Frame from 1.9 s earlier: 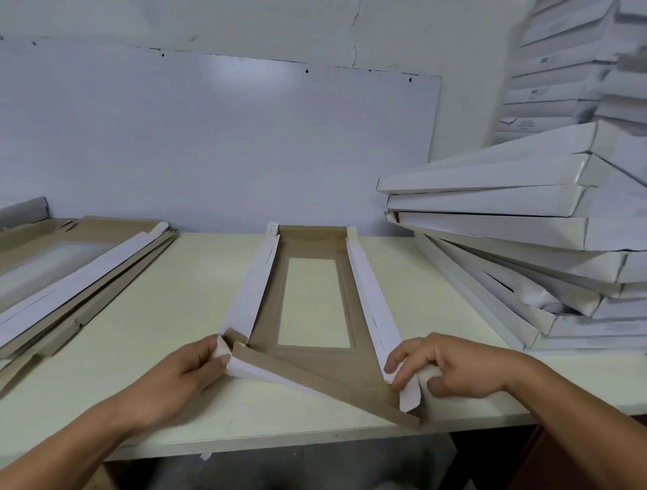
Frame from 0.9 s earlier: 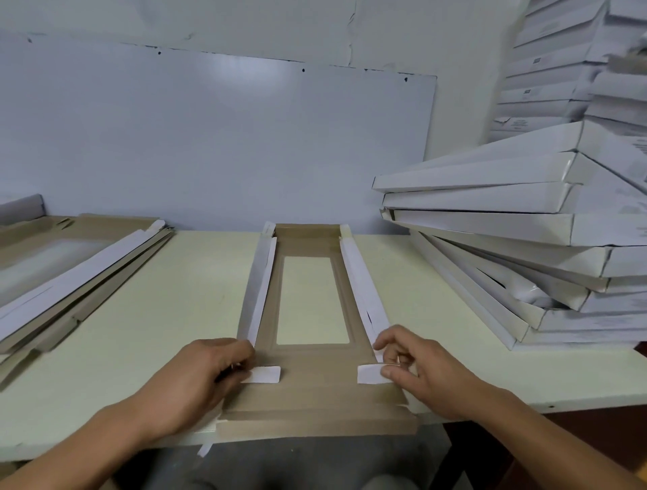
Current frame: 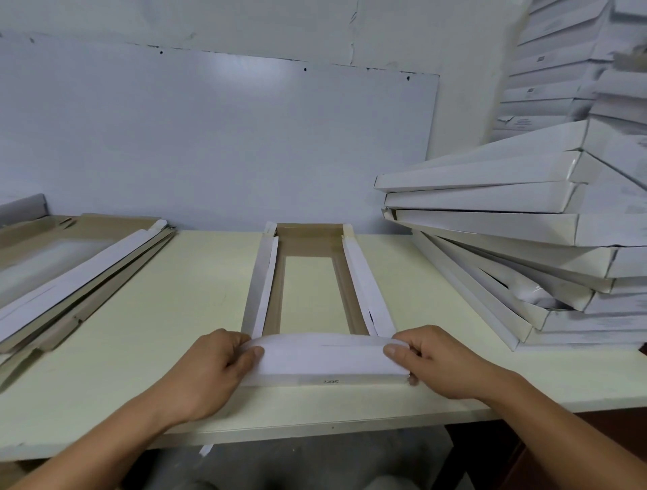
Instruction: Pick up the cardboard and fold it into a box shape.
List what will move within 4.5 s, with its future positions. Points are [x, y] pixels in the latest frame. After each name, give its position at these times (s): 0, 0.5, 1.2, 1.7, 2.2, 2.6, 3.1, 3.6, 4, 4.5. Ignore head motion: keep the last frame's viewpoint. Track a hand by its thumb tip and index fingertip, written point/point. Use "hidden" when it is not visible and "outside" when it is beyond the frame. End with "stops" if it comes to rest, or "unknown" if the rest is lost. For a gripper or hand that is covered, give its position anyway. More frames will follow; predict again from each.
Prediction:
white cardboard box with window: [314, 303] [314, 302] [302, 307] [292, 328] [309, 299] [311, 295] [319, 295] stops
left hand: [256, 344]/[229, 370] [262, 347]/[263, 331] [282, 398]/[295, 394] [131, 389]/[148, 385] [303, 415]/[333, 381] [282, 388]/[295, 392] [291, 358]/[270, 374] [304, 358]/[293, 367] [305, 364]/[327, 353] [309, 373]/[331, 346]
right hand: [388, 346]/[417, 365] [374, 350]/[373, 343] [320, 416]/[331, 404] [374, 346]/[376, 348] [269, 329]/[275, 319] [300, 346]/[317, 359] [335, 404]/[318, 382] [425, 310]/[427, 318] [441, 349]/[428, 349] [414, 339]/[405, 345]

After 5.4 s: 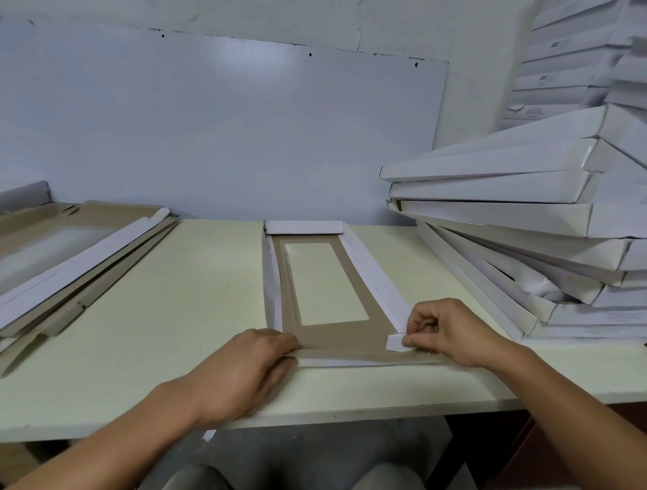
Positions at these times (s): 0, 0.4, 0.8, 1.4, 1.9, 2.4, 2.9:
left hand: [295, 353]/[295, 356] [288, 331]/[280, 346] [278, 324]/[267, 335] [279, 328]/[288, 330] [312, 344]/[293, 360] [303, 345]/[286, 364] [347, 371]/[348, 387]
right hand: [400, 338]/[412, 339] [403, 335]/[438, 340] [395, 318]/[414, 329] [383, 332]/[393, 339] [380, 344]/[384, 354] [382, 345]/[398, 308] [363, 306]/[376, 321]

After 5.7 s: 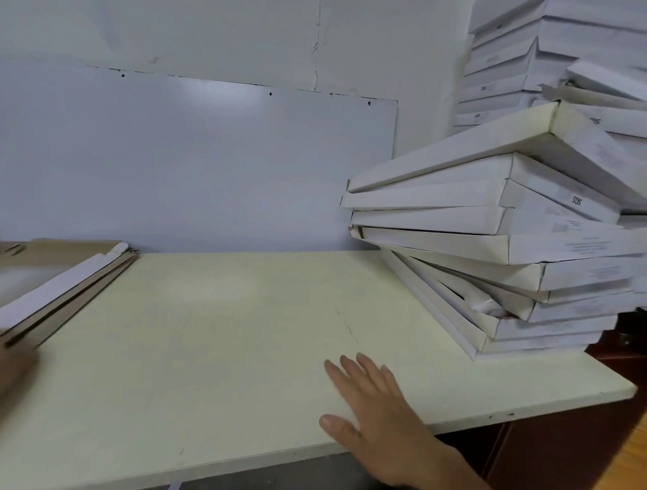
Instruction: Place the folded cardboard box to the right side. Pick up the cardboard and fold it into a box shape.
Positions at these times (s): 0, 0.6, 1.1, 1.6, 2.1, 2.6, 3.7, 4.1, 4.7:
brown and white cardboard sheet with window: [15, 289] [15, 289] [148, 317] [207, 330] [241, 337] [252, 334] [258, 331] [254, 339] [253, 338]

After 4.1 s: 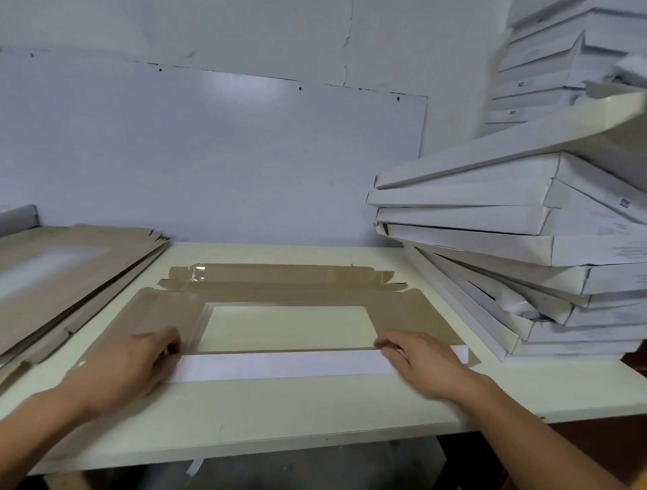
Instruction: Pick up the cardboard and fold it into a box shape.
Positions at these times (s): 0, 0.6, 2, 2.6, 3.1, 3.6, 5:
left hand: [173, 353]/[167, 361] [230, 396]/[233, 341] [255, 448]/[256, 475] [60, 343]/[127, 302] [255, 422]/[261, 359] [152, 384]/[163, 354] [173, 343]/[176, 307]
right hand: [386, 345]/[376, 352] [356, 355]/[359, 325] [296, 351]/[282, 357] [346, 356]/[370, 359] [302, 379]/[298, 343] [368, 390]/[354, 339] [398, 364]/[411, 361]

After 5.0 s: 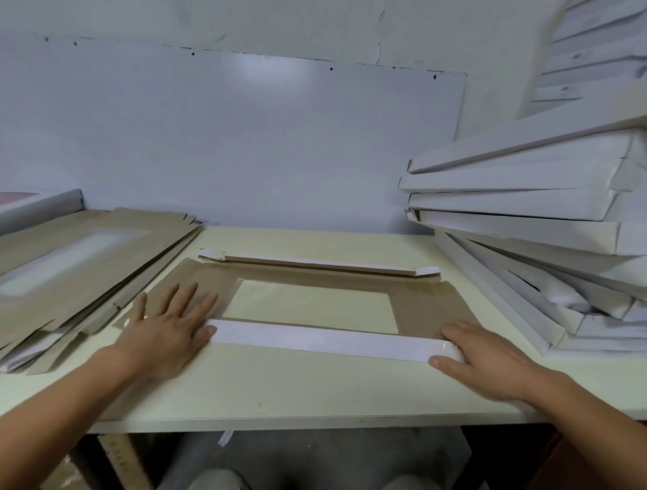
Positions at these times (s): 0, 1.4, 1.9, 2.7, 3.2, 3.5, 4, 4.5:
brown and white cardboard sheet with window: [310, 306] [353, 289] [352, 288] [353, 289] [352, 286] [351, 288] [349, 286] [327, 317]
left hand: [211, 322]/[212, 288] [324, 383]/[304, 372] [331, 351]/[344, 336] [323, 351]/[312, 345] [318, 327]/[318, 328] [360, 361]/[350, 322] [357, 350]/[335, 337] [221, 372]/[230, 376]
right hand: [433, 353]/[445, 350] [400, 400]/[383, 359] [353, 384]/[350, 341] [396, 358]/[388, 350] [389, 335]/[387, 347] [352, 344]/[352, 319] [370, 336]/[383, 337] [439, 323]/[395, 309]

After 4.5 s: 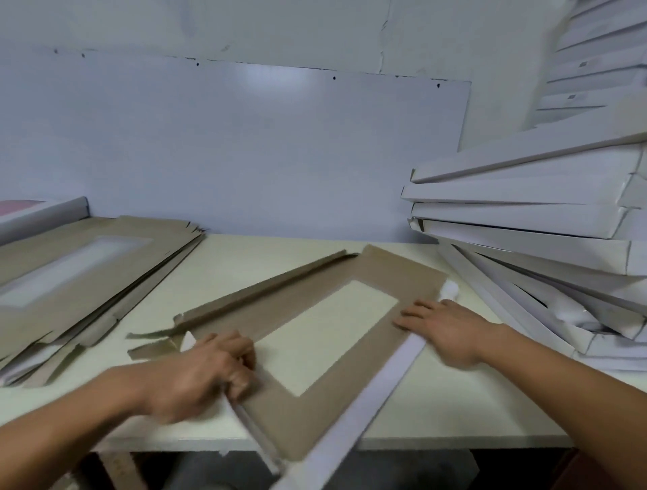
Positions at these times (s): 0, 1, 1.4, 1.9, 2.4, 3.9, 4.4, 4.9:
brown and white cardboard sheet with window: [327, 331] [329, 296] [332, 300] [333, 301] [331, 301] [329, 303] [329, 303] [335, 304]
left hand: [217, 389]/[225, 394] [326, 435]/[321, 427] [304, 362]/[309, 362] [315, 395]/[302, 393] [273, 362]/[271, 370] [222, 364]/[257, 341] [235, 390]/[262, 370] [283, 359]/[278, 365]
right hand: [442, 338]/[397, 323] [296, 333]/[320, 353] [381, 364]/[369, 367] [346, 417]/[355, 361] [355, 369]/[358, 384] [343, 342]/[374, 353] [288, 427]/[281, 396] [314, 422]/[314, 420]

